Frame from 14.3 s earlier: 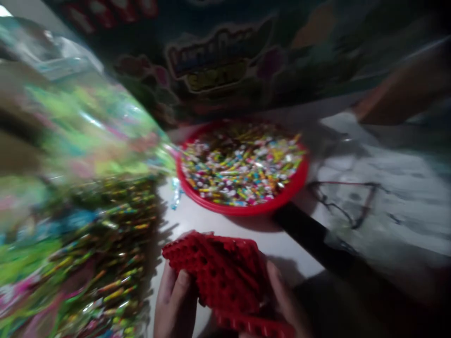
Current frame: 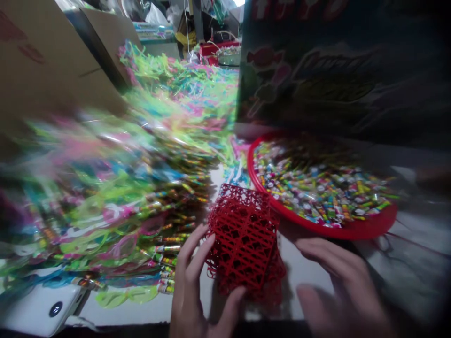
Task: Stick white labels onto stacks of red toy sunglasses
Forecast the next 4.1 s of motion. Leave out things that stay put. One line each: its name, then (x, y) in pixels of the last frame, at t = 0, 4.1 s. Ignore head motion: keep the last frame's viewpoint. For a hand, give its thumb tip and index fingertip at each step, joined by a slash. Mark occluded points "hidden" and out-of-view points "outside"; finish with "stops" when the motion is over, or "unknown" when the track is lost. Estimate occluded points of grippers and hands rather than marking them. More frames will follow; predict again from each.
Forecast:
stack of red plastic lattice pieces: (245, 246) (282, 274)
left hand: (230, 276)/(212, 240) (197, 274)/(194, 246)
right hand: (290, 273)/(289, 244) (292, 265)/(277, 242)

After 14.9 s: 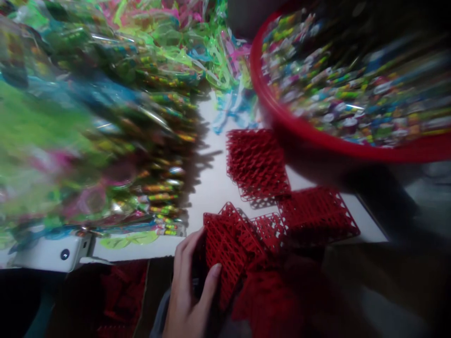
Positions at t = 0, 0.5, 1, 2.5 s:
bunch of red plastic lattice pieces: (229, 253) (244, 251) (232, 263) (234, 245)
handful of red plastic lattice pieces: (270, 300) (264, 311) (269, 326) hidden
left hand: (210, 263)/(202, 233) (242, 268)/(230, 213) (209, 244)/(205, 236) (189, 232)/(196, 215)

